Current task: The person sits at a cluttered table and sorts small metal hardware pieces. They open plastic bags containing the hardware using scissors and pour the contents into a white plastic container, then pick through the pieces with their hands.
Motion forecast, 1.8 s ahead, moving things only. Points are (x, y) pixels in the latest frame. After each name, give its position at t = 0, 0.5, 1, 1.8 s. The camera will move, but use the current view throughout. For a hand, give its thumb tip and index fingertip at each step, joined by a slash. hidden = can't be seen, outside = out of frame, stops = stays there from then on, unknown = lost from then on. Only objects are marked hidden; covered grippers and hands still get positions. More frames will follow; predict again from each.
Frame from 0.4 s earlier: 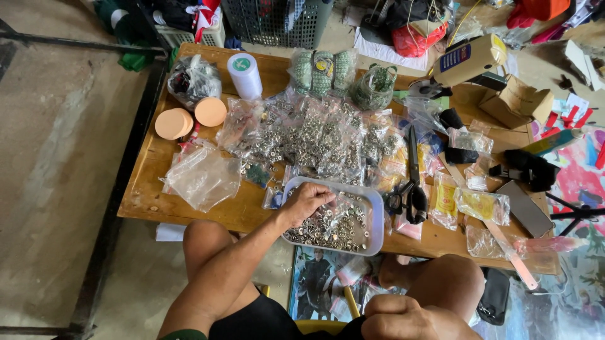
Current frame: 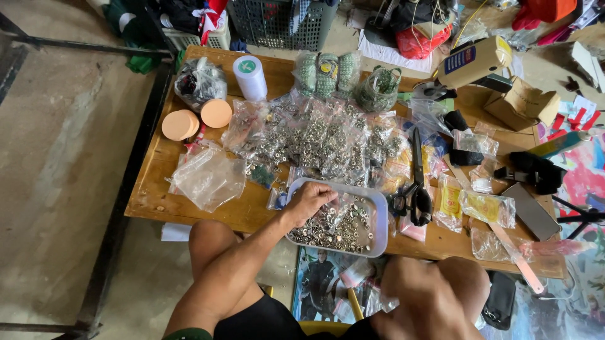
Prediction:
small clear plastic bag of metal hardware: (333, 210) (329, 196) (336, 196) (312, 135)
left hand: (337, 196)/(339, 203) (335, 182)/(335, 181) (339, 201)/(333, 195) (318, 150)/(318, 134)
right hand: (388, 286)/(391, 289) (338, 200)/(339, 201) (342, 193)/(341, 195) (356, 192)/(353, 188)

